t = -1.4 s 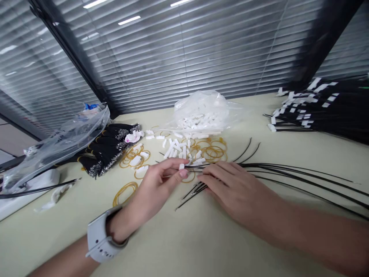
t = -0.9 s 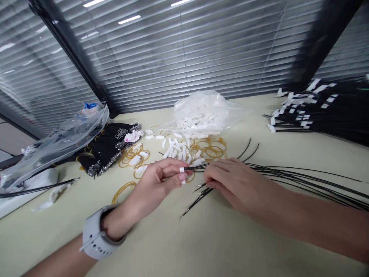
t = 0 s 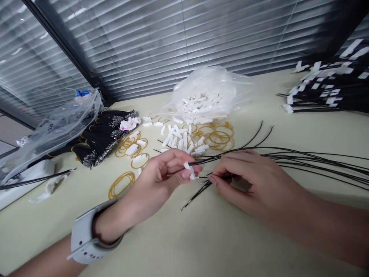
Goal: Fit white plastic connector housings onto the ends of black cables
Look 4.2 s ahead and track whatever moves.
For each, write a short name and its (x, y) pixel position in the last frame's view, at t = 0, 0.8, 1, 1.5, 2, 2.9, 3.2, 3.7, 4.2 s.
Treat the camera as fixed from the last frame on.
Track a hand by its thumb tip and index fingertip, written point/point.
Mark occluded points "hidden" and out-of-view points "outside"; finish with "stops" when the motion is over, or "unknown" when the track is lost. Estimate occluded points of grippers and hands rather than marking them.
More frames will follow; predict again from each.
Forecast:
white plastic connector housing: (190, 171) (194, 177) (194, 177) (195, 178) (195, 179) (196, 174) (198, 176) (199, 179) (188, 162)
bunch of black cables: (271, 155) (273, 156) (272, 156) (270, 157) (273, 157) (283, 156) (286, 154) (287, 154) (282, 148)
black cable with metal terminal: (205, 177) (203, 184) (204, 184) (204, 186) (204, 187) (205, 182) (237, 174) (207, 189) (228, 163)
left hand: (197, 171)/(195, 166) (200, 177)/(201, 171) (201, 180)/(203, 173) (201, 179)/(203, 172) (203, 180)/(203, 171) (204, 177)/(201, 166) (203, 178)/(201, 186) (204, 182)/(200, 184) (196, 165)/(193, 164)
right hand: (217, 175)/(221, 185) (210, 181)/(211, 188) (211, 182)/(213, 190) (210, 182)/(209, 189) (211, 185)/(212, 193) (216, 177)/(204, 185) (220, 177)/(219, 181) (230, 185)/(229, 206) (226, 195)/(212, 197)

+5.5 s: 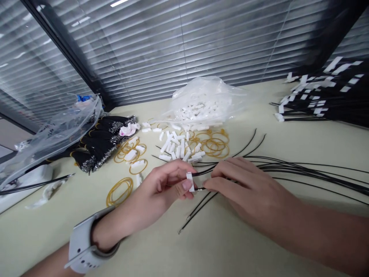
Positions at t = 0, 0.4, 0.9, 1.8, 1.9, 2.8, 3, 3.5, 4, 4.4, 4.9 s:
white plastic connector housing: (190, 182) (191, 184) (191, 184) (190, 185) (190, 185) (193, 185) (195, 172) (181, 173) (184, 168) (180, 171) (182, 174)
bunch of black cables: (268, 163) (267, 164) (271, 167) (276, 168) (276, 168) (287, 169) (299, 171) (274, 170) (271, 170) (283, 172) (279, 172)
black cable with metal terminal: (201, 189) (202, 189) (200, 192) (199, 191) (198, 192) (199, 192) (204, 180) (199, 176) (198, 174) (205, 178) (204, 181)
black cable with metal terminal: hidden hidden hidden hidden hidden hidden hidden (207, 195) (205, 184) (212, 168) (212, 171)
left hand: (193, 182)/(197, 178) (194, 184)/(196, 179) (195, 184)/(198, 179) (195, 184)/(196, 179) (195, 185)/(196, 181) (199, 182)/(198, 176) (197, 190)/(197, 154) (185, 167)/(186, 162) (188, 174)/(189, 164) (188, 174)/(185, 175) (188, 176)/(187, 176)
right hand: (218, 187)/(208, 191) (215, 187)/(208, 192) (217, 189)/(206, 193) (212, 196)/(200, 194) (213, 199)/(200, 196) (213, 188)/(205, 194) (213, 173)/(207, 176) (218, 195)/(218, 198) (221, 180)/(217, 187) (221, 171)/(223, 179) (222, 173)/(224, 180)

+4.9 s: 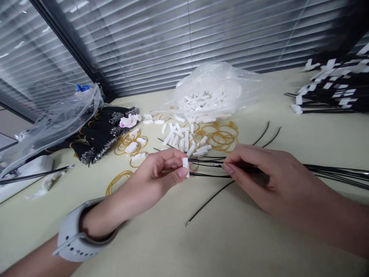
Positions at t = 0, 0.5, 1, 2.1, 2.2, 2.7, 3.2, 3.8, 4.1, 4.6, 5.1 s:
white plastic connector housing: (186, 167) (189, 176) (198, 181) (198, 195) (199, 196) (200, 197) (199, 197) (200, 203) (204, 211) (202, 192) (201, 190)
bunch of black cables: (306, 168) (306, 173) (307, 178) (324, 190) (325, 190) (331, 195) (340, 198) (334, 197) (329, 196) (339, 197) (317, 192)
black cable with metal terminal: (219, 165) (217, 172) (218, 178) (219, 189) (219, 192) (223, 191) (220, 191) (216, 197) (218, 203) (221, 190) (228, 186)
left hand: (193, 169)/(191, 170) (197, 180)/(194, 176) (204, 187)/(201, 188) (202, 202)/(203, 199) (204, 205)/(203, 201) (205, 203)/(202, 197) (205, 204)/(202, 198) (208, 213)/(204, 207) (209, 219)/(207, 211) (207, 202)/(204, 198) (208, 200)/(203, 196)
right hand: (232, 167)/(233, 175) (229, 173)/(226, 178) (230, 177)/(233, 188) (238, 194)/(227, 195) (237, 196)/(230, 199) (240, 193)/(234, 196) (240, 195)/(233, 194) (244, 207)/(227, 206) (241, 211)/(227, 209) (235, 192)/(232, 200) (228, 191)/(231, 199)

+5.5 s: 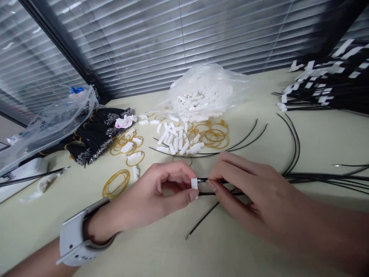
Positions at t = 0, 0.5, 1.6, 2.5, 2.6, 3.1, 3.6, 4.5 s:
white plastic connector housing: (194, 185) (195, 183) (200, 194) (186, 163) (185, 159) (176, 149) (173, 147) (171, 147)
bunch of black cables: (291, 177) (293, 174) (300, 177) (275, 169) (272, 164) (253, 140) (252, 139) (248, 138)
black cable with metal terminal: (218, 181) (205, 180) (206, 194) (222, 162) (219, 158) hidden hidden hidden
black cable with metal terminal: (205, 217) (205, 217) (205, 217) (205, 217) (198, 212) (201, 183) (219, 176) (222, 179)
yellow rubber band: hidden (182, 160) (182, 160) (182, 160) (182, 160) (182, 160) (182, 160) (214, 164)
left hand: (201, 192)/(197, 190) (196, 191)/(197, 188) (197, 202)/(206, 202) (192, 171)/(189, 169) (191, 167)/(187, 166) (180, 156)/(179, 148) (180, 152)/(177, 148) (180, 151)/(177, 148)
right hand: (218, 183)/(219, 192) (215, 177)/(212, 187) (218, 188)/(215, 201) (218, 219)/(209, 212) (215, 204)/(214, 209) (209, 175)/(209, 170) (220, 177)/(226, 179) (228, 164)/(223, 170)

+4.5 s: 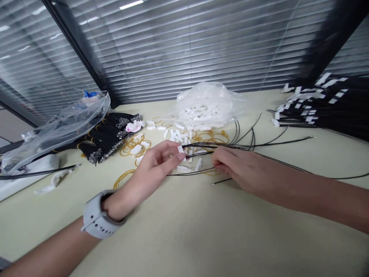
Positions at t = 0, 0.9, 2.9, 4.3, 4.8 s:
white plastic connector housing: (180, 150) (181, 154) (182, 155) (167, 150) (170, 151)
bunch of black cables: (245, 146) (203, 149) (226, 149) stops
black cable with metal terminal: (223, 181) hidden (225, 176) (198, 184) (177, 190)
yellow rubber band: (216, 168) (205, 169) (248, 97) stops
left hand: (189, 154)/(185, 152) (187, 157)/(185, 155) (187, 158)/(185, 155) (171, 154)/(169, 154) (174, 155)/(175, 154)
right hand: (229, 169)/(224, 174) (217, 168)/(208, 171) (234, 168)/(235, 179) (217, 177)/(216, 184) (192, 185)/(189, 190)

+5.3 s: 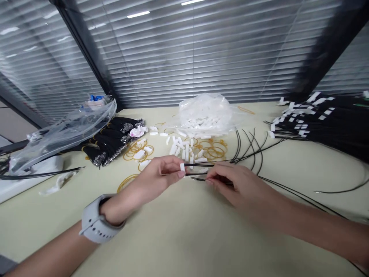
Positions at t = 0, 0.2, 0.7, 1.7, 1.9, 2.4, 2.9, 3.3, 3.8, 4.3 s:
white plastic connector housing: (183, 168) (184, 170) (186, 173) (186, 174) (187, 176) (188, 176) (189, 179) (189, 180) (190, 181) (190, 186)
bunch of black cables: (234, 160) (231, 160) (230, 163) (232, 163) (236, 164) (256, 170) (258, 173) (258, 174) stops
black cable with metal terminal: (202, 179) (203, 178) (204, 183) (205, 183) (205, 183) (205, 186) (205, 190) (205, 193) stops
left hand: (190, 171)/(186, 170) (191, 173)/(188, 175) (191, 177)/(189, 178) (193, 177)/(191, 176) (193, 178)/(192, 177) (194, 179)/(192, 178) (196, 182)/(194, 180) (195, 183)/(193, 181) (196, 185)/(195, 182) (196, 189)/(195, 187)
right hand: (214, 177)/(210, 185) (214, 180)/(212, 186) (217, 184)/(216, 192) (218, 183)/(218, 190) (219, 183)/(219, 191) (221, 190)/(218, 196) (221, 195)/(218, 201) (222, 198)/(218, 203) (222, 199)/(219, 204) (220, 199)/(215, 205)

